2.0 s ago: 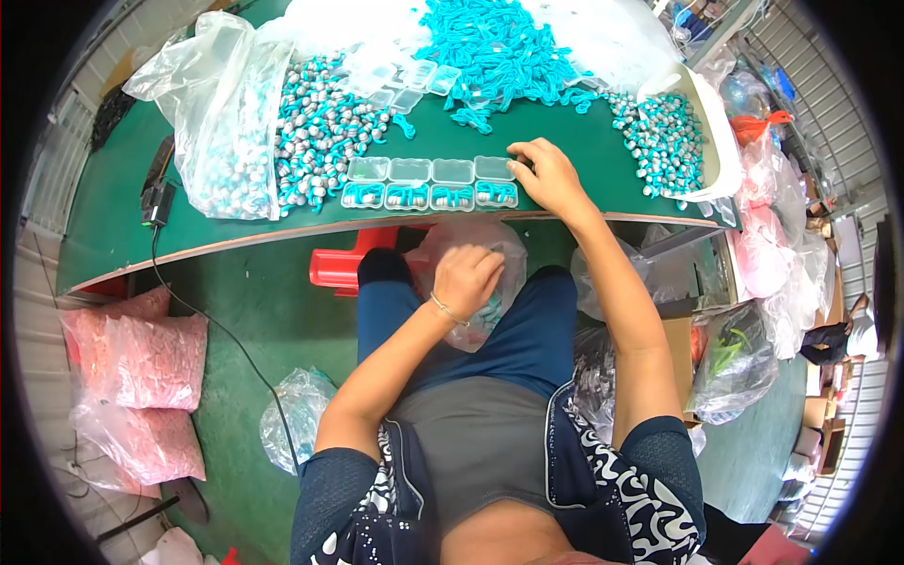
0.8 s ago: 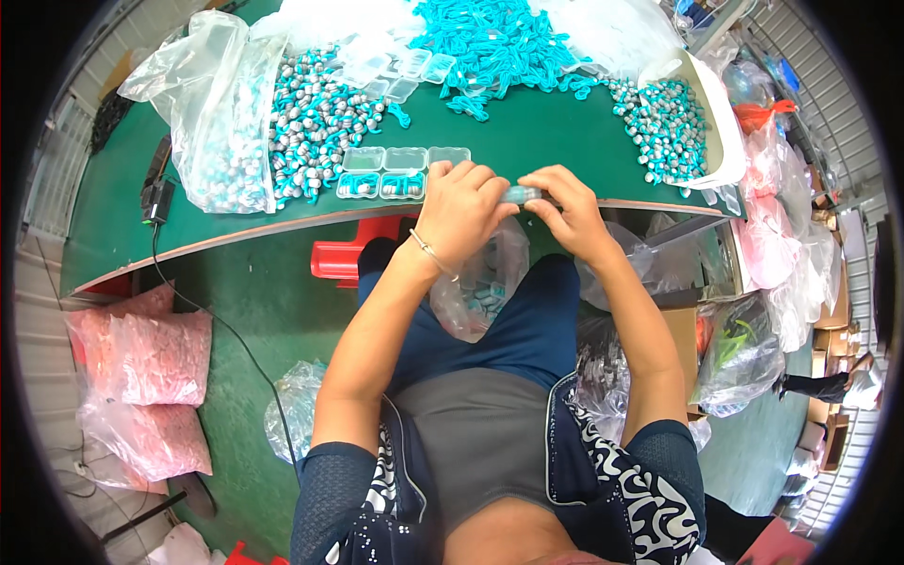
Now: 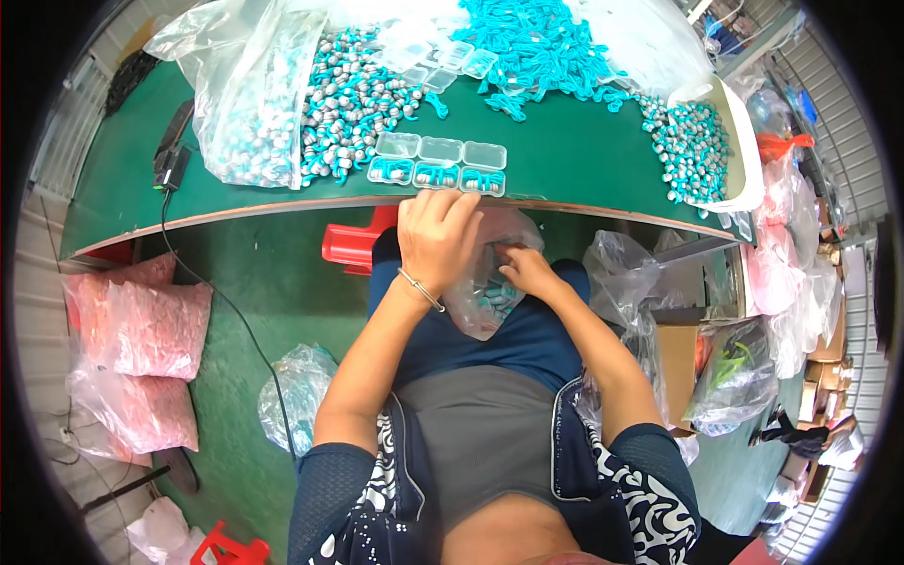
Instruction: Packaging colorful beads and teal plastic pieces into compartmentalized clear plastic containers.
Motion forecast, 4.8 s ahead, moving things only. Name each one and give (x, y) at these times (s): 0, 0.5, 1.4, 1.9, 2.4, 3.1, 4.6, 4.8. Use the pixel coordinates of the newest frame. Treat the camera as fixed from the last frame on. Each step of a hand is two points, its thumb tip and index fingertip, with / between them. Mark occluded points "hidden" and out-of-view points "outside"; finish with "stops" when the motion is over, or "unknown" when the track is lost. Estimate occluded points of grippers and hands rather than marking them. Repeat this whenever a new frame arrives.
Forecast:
small clear plastic box of beads and teal pieces: (483, 169) (486, 167) (508, 188) (512, 226) (487, 251) (551, 205) (545, 223) (511, 263)
left hand: (476, 218)/(476, 198) (478, 193)/(469, 163) (497, 197)/(493, 176) (504, 241)/(497, 218) (466, 256)/(460, 226) (537, 212)/(539, 188) (532, 246)/(531, 212) (500, 277)/(503, 254)
right hand: (501, 269)/(497, 257) (499, 153)/(503, 139) (517, 199)/(516, 176) (522, 237)/(519, 214) (498, 261)/(498, 244) (555, 214)/(555, 191) (558, 137)/(553, 130) (557, 137)/(552, 129)

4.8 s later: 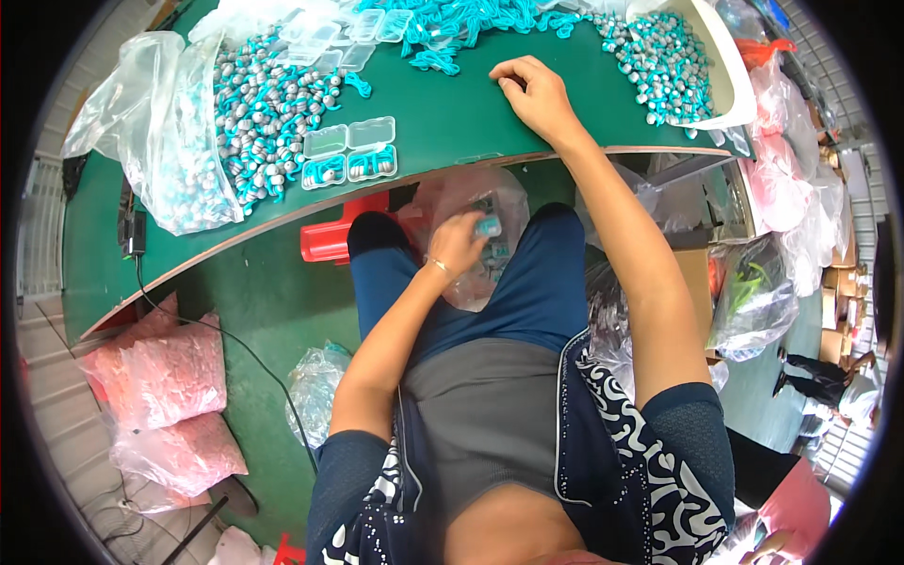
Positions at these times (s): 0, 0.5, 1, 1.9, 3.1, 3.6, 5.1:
small clear plastic box of beads and teal pieces: (371, 148) (371, 148) (371, 148) (409, 142) (476, 231) hidden hidden
small clear plastic box of beads and teal pieces: (325, 157) (325, 157) (325, 157) (325, 157) (325, 157) (325, 157) (404, 142)
left hand: (483, 239)/(481, 215) (472, 247)/(476, 231) (398, 196)/(393, 178) (406, 164)/(383, 109) (457, 236)/(451, 218) (338, 193)/(306, 175) (414, 170)/(398, 119)
right hand: (504, 80)/(496, 73) (501, 82)/(494, 75) (441, 111)/(434, 99) (426, 122)/(424, 103) (490, 228)/(488, 217) (459, 241)/(454, 236) (434, 147)/(430, 140)

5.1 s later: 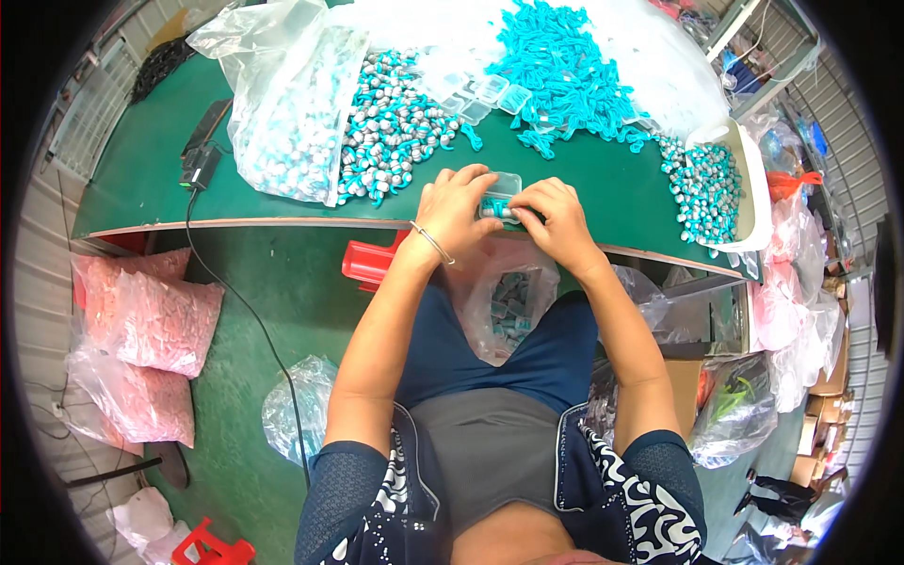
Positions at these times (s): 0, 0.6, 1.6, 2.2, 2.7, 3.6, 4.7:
small clear plastic box of beads and teal pieces: (499, 199) (502, 199) (498, 198) (501, 201) (501, 203) (503, 208) (524, 228)
left hand: (493, 226)/(494, 178) (494, 227)/(495, 181) (496, 227)/(495, 186) (496, 228)/(494, 185) (497, 228)/(495, 165) (496, 228)/(496, 184) (513, 234)/(510, 217)
right hand: (518, 213)/(517, 206) (529, 188)/(527, 180) (521, 215)/(523, 209) (518, 183)/(521, 170) (518, 189)/(519, 177) (532, 231)/(522, 210) (530, 240)/(528, 217)

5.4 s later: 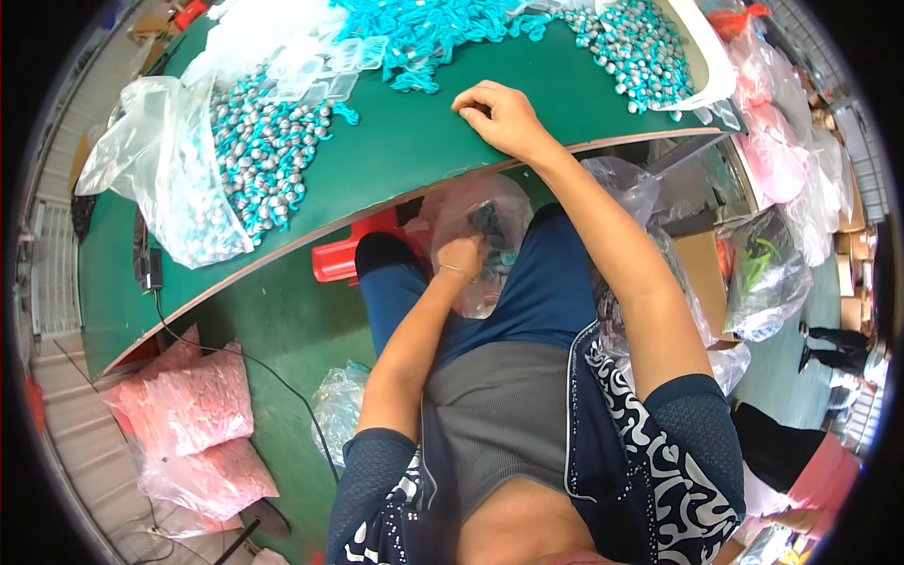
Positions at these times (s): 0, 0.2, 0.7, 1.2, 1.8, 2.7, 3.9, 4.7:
left hand: (479, 254)/(480, 241) (480, 248)/(481, 240) (412, 104)/(418, 98) (441, 89)/(438, 84) (450, 92)/(444, 88) (455, 93)/(447, 88) (452, 94)/(447, 92) (445, 94)/(443, 93)
right hand: (466, 110)/(458, 106) (467, 116)/(458, 110) (442, 126)/(437, 123) (433, 118)/(433, 119) (438, 106)/(434, 104) (442, 111)/(437, 109) (445, 116)/(444, 113) (446, 116)/(448, 115)

